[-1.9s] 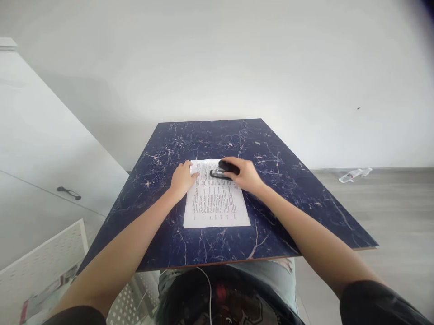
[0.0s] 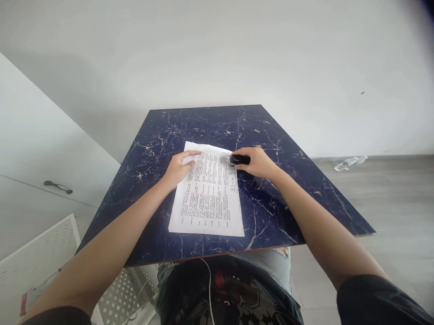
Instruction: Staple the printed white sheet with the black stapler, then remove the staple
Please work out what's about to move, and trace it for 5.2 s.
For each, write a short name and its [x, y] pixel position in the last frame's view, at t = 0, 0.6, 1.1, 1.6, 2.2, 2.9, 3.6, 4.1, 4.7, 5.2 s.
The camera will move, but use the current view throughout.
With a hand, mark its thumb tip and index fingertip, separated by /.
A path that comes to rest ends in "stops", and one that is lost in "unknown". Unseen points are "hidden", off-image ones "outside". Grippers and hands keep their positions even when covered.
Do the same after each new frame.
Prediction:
black stapler: [240, 160] [238, 159] [233, 160] [231, 162] [231, 161] [229, 163] [235, 157] [248, 150] [202, 164] [209, 170]
printed white sheet: [209, 189] [215, 192] [217, 194] [217, 194] [217, 194] [218, 194] [217, 193] [215, 188] [216, 193] [218, 190]
left hand: [194, 163]/[201, 155] [203, 171]/[205, 159] [206, 172]/[207, 160] [206, 172]/[207, 160] [206, 172]/[207, 161] [206, 172]/[207, 161] [203, 172]/[205, 161] [202, 170]/[200, 160] [163, 151]/[170, 151] [166, 155]/[171, 153]
right hand: [235, 166]/[229, 158] [230, 157]/[231, 160] [231, 151]/[238, 162] [230, 154]/[234, 165] [232, 152]/[238, 164] [230, 155]/[234, 166] [237, 146]/[239, 159] [248, 154]/[251, 151] [199, 165]/[205, 165] [207, 171]/[199, 159]

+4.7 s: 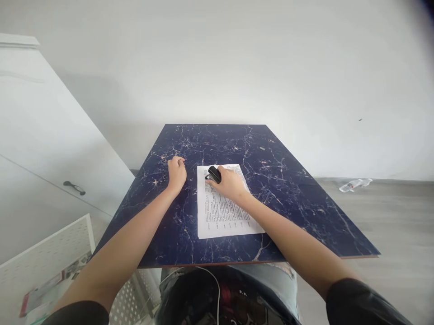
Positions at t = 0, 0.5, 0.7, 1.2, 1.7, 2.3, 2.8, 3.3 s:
black stapler: [214, 175] [219, 181] [241, 179] [276, 176] [275, 179] [195, 180] [178, 181] [176, 181]
printed white sheet: [226, 203] [227, 201] [247, 199] [282, 195] [278, 198] [194, 199] [179, 200] [181, 199]
left hand: [180, 160]/[185, 161] [181, 165]/[186, 163] [182, 165]/[186, 163] [182, 165]/[187, 163] [141, 167]/[143, 166] [143, 169]/[145, 168] stops
right hand: [212, 175]/[217, 176] [218, 182]/[211, 170] [236, 182]/[228, 167] [270, 163]/[265, 156] [257, 157]/[255, 150] [188, 155]/[189, 151] [175, 151]/[173, 147] [183, 175]/[177, 168]

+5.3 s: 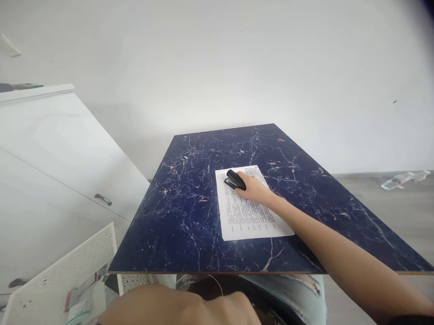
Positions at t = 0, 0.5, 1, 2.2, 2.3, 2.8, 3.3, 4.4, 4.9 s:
right hand: [238, 191]/[234, 178] [238, 191]/[234, 178] [235, 187]/[232, 179] [231, 189]/[228, 183] [233, 187]/[227, 183] [236, 186]/[220, 185] [246, 186]/[240, 177] [271, 158]/[269, 159] [277, 161]/[277, 152]

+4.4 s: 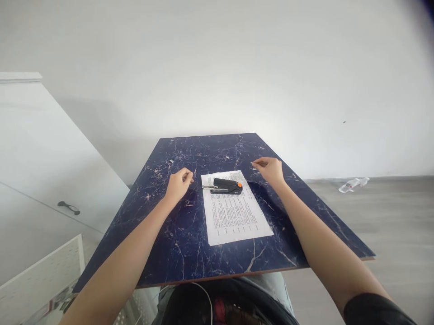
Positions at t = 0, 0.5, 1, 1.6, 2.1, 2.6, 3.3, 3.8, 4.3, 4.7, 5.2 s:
left hand: [193, 174]/[192, 178] [178, 177]/[176, 177] [172, 169]/[176, 163] [184, 180]/[187, 182] [204, 178]/[202, 177] [203, 179]/[204, 181] [207, 188]/[210, 185] stops

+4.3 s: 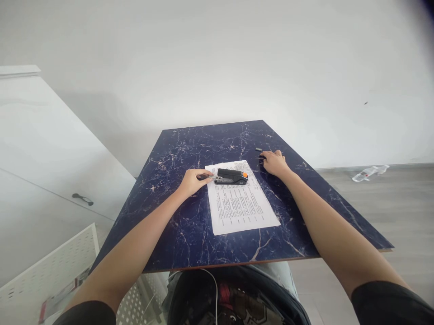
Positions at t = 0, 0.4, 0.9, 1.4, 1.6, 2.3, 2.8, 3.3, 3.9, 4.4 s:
black stapler: [231, 177] [231, 177] [231, 177] [230, 177] [228, 178] [226, 178] [224, 179] [224, 179] [249, 158] [260, 164]
printed white sheet: [239, 196] [239, 196] [239, 196] [239, 196] [239, 196] [239, 196] [239, 196] [239, 196] [235, 193] [217, 186]
left hand: [212, 179]/[213, 176] [212, 179]/[213, 176] [211, 180]/[214, 177] [206, 181]/[211, 176] [211, 181]/[216, 176] [213, 181]/[215, 176] [190, 168]/[183, 162] [189, 168]/[183, 164] [208, 176]/[208, 175] [198, 166]/[193, 152]
right hand: [264, 160]/[259, 155] [264, 160]/[259, 155] [263, 160]/[258, 155] [237, 185]/[228, 172] [235, 185]/[227, 171] [232, 186]/[226, 175] [227, 188]/[221, 175] [228, 186]/[222, 176] [249, 161]/[248, 156] [255, 166]/[256, 163]

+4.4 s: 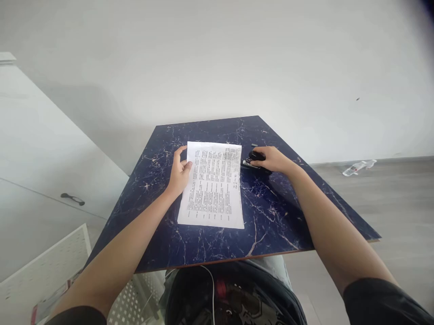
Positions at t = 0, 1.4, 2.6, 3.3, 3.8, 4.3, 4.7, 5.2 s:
black stapler: [255, 160] [251, 166] [247, 171] stops
right hand: [250, 162]/[251, 159] [246, 175]/[245, 169] [247, 180]/[239, 173] [245, 179]/[241, 173] [244, 181]/[242, 177] [243, 182]/[244, 179] [243, 182]/[241, 177] [243, 182]/[240, 177]

